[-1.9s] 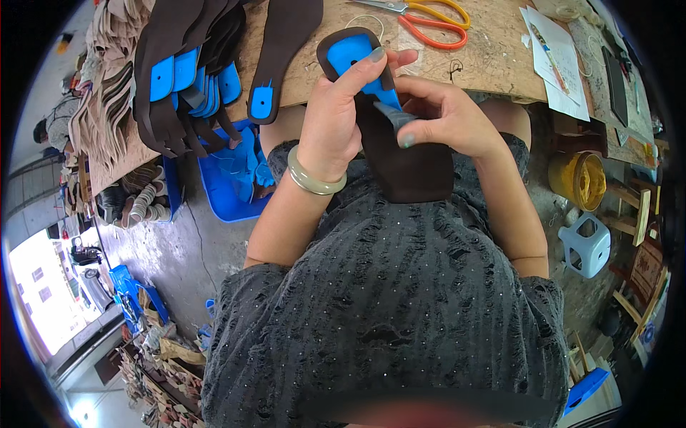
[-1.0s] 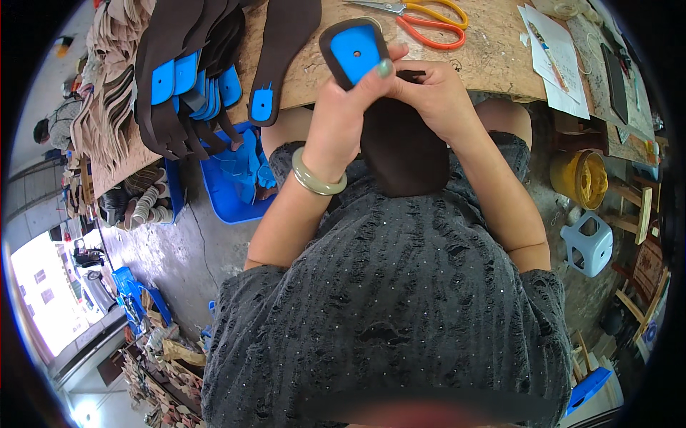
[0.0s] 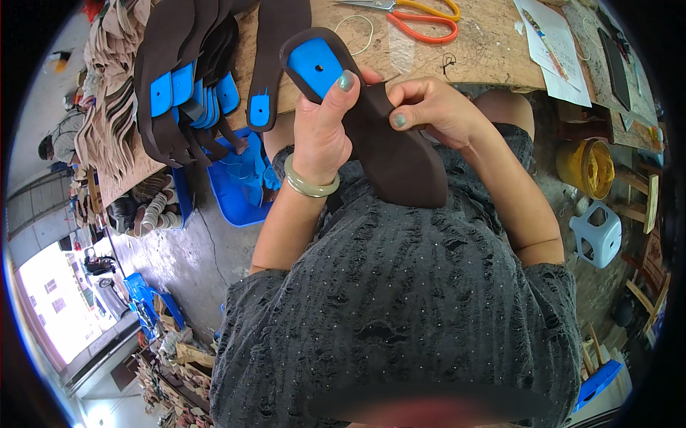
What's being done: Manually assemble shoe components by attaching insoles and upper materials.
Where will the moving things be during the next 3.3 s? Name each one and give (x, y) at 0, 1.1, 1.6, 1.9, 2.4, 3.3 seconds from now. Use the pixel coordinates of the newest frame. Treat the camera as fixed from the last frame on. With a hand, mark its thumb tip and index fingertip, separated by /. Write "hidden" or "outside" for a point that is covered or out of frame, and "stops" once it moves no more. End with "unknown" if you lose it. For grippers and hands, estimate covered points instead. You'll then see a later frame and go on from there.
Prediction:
dark brown insole with blue heel pad: (370, 123) (359, 111) (325, 105) (336, 104) (327, 121) (353, 78)
left hand: (341, 76)/(360, 76) (339, 56)/(348, 43) (250, 70)/(302, 13) (262, 66)/outside (248, 95)/(308, 3) (367, 39)/(374, 36)
right hand: (391, 120)/(393, 116) (389, 117)/(383, 109) (356, 113)/(353, 103) (341, 72)/(337, 60) (327, 79)/(348, 42) (415, 27)/(398, 27)

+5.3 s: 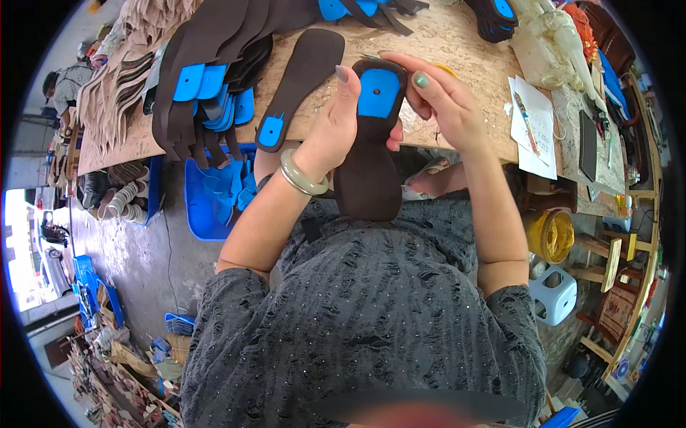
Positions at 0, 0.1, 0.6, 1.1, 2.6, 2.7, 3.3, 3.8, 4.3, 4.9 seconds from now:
dark brown insole with blue heel pad: (372, 137) (360, 139) (362, 153) (376, 170) (332, 120) (334, 119) (298, 83) (260, 47) (308, 38) (340, 51)
left hand: (352, 71)/(398, 107) (322, 73)/(371, 96) (348, 114)/(369, 127) (353, 161)/(388, 160) (318, 94)/(384, 107) (318, 94)/(382, 108) (295, 82)/(338, 67) (252, 56)/(304, 40) (306, 29)/(348, 15) (279, 33)/(361, 21)
right hand: (404, 84)/(383, 66) (390, 80)/(369, 57) (365, 123)/(360, 82) (364, 165)/(354, 136) (351, 211)/(348, 185) (351, 208)/(345, 184) (339, 183)/(319, 173) (389, 84)/(360, 78) (387, 78)/(363, 95) (385, 103)/(364, 116)

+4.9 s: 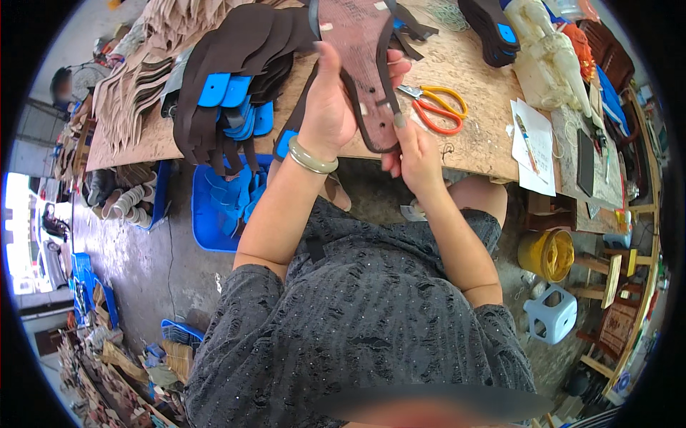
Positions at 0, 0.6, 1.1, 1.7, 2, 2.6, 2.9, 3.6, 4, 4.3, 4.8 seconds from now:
dark brown insole with blue heel pad: (362, 66) (383, 97) (388, 112) (403, 77) (394, 87) (386, 95) (394, 95) (402, 126) (415, 124) (421, 111) (403, 118)
left hand: (311, 45)/(381, 40) (375, 96)/(382, 82) (373, 104)/(394, 109) (384, 127)/(385, 86) (369, 127)/(374, 76) (384, 127)/(377, 78) (389, 129)/(383, 78) (371, 118)/(400, 116) (368, 104)/(389, 92) (374, 96)/(388, 97) (370, 115)/(390, 103)
right hand: (399, 116)/(379, 128) (404, 67)/(369, 59) (410, 86)/(380, 100) (425, 93)/(411, 84) (399, 103)/(403, 104) (392, 105)/(397, 109) (394, 109)/(397, 113) (414, 124)/(402, 123) (422, 116)/(406, 100) (406, 122)/(402, 104) (399, 127)/(386, 113)

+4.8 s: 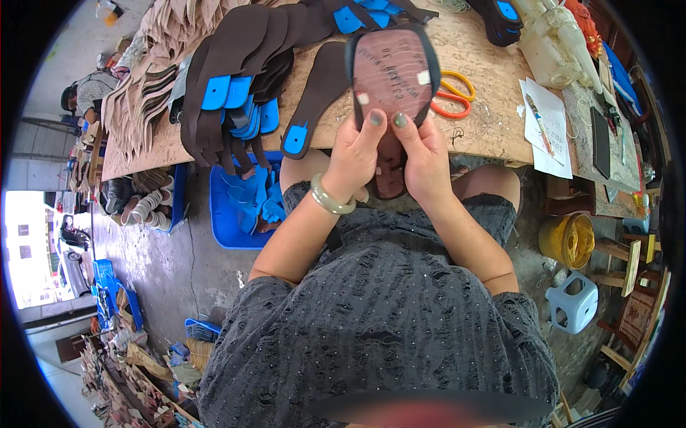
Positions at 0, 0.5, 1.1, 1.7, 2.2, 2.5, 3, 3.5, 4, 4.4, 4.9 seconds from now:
dark brown insole with blue heel pad: (391, 105) (411, 134) (407, 133) (386, 126) (460, 5) (453, 2) stops
dark brown insole with blue heel pad: hidden hidden outside outside outside outside outside (378, 76) (307, 75) (343, 76) (366, 110)
left hand: (371, 105)/(392, 92) (394, 159)/(401, 143) (396, 155)/(408, 130) (241, 78)/(290, 38) (365, 123)/(371, 108) (370, 135)/(379, 120) (362, 110)/(366, 89) (369, 72)/(361, 47) (342, 100)/(337, 87) (346, 91)/(353, 77) (361, 114)/(395, 110)
right hand: (402, 115)/(389, 102) (412, 78)/(410, 80) (436, 89)/(422, 84) (463, 158)/(415, 151) (461, 28)/(468, 14) outside outside (405, 65)/(400, 35) (361, 58)/(355, 44) (373, 77)/(372, 70) (369, 100)/(383, 99)

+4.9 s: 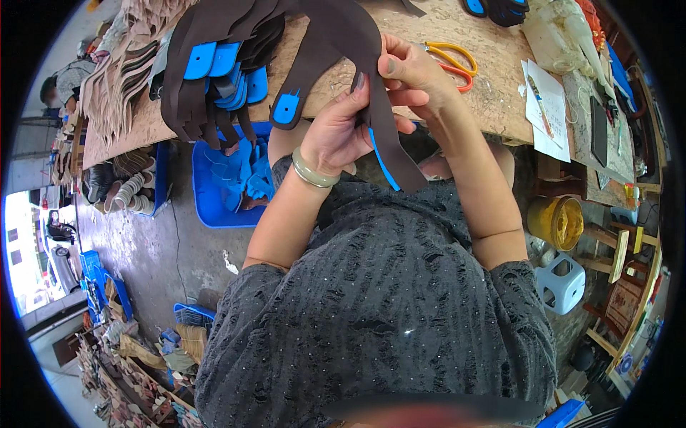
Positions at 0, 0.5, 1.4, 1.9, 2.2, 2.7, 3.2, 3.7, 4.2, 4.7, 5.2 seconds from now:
dark brown insole with blue heel pad: (370, 75) (357, 48) (402, 55) (408, 82) (404, 83) (365, 55) (345, 56) (337, 60) (323, 65) (343, 64) (365, 121)
left hand: (362, 80)/(398, 78) (372, 62)/(386, 60) (394, 59)/(390, 52) (390, 68)/(411, 59) (358, 64)/(394, 48) (395, 71)/(398, 62) (372, 56)/(382, 53) (361, 53)/(369, 49) (348, 55)/(358, 48) (373, 87)/(379, 80) (420, 122)/(406, 117)
right hand: (374, 64)/(387, 64) (396, 50)/(394, 42) (414, 53)/(405, 47) (424, 56)/(398, 54) (422, 51)/(395, 51) (399, 48)/(389, 39) (449, 105)/(431, 74) (417, 118)/(409, 106) (412, 128)/(406, 115) (429, 109)/(425, 101) (426, 80)/(416, 76)

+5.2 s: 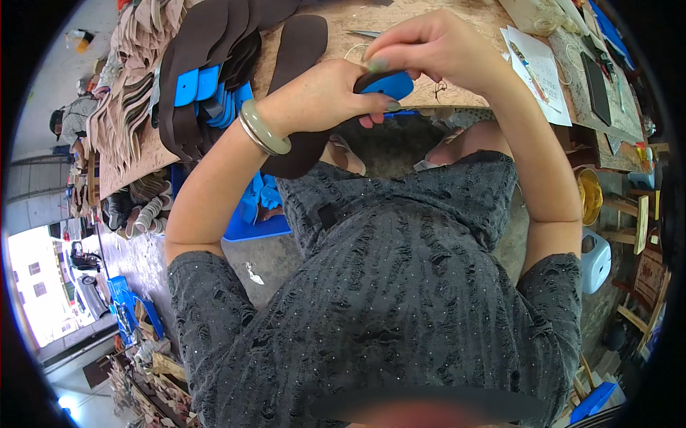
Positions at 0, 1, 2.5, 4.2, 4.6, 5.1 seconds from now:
dark brown insole with blue heel pad: (332, 116) (370, 118) (360, 130) (389, 137) (384, 139) (387, 145)
left hand: (391, 106)/(380, 105) (392, 77)/(400, 70) (327, 69)/(348, 57) (390, 106)/(380, 79) (383, 106)/(370, 81) (384, 110)/(372, 87)
right hand: (384, 64)/(377, 63) (410, 38)/(404, 25) (387, 63)/(374, 74) (414, 62)/(400, 57) (406, 77)/(397, 72) (399, 97)/(392, 92)

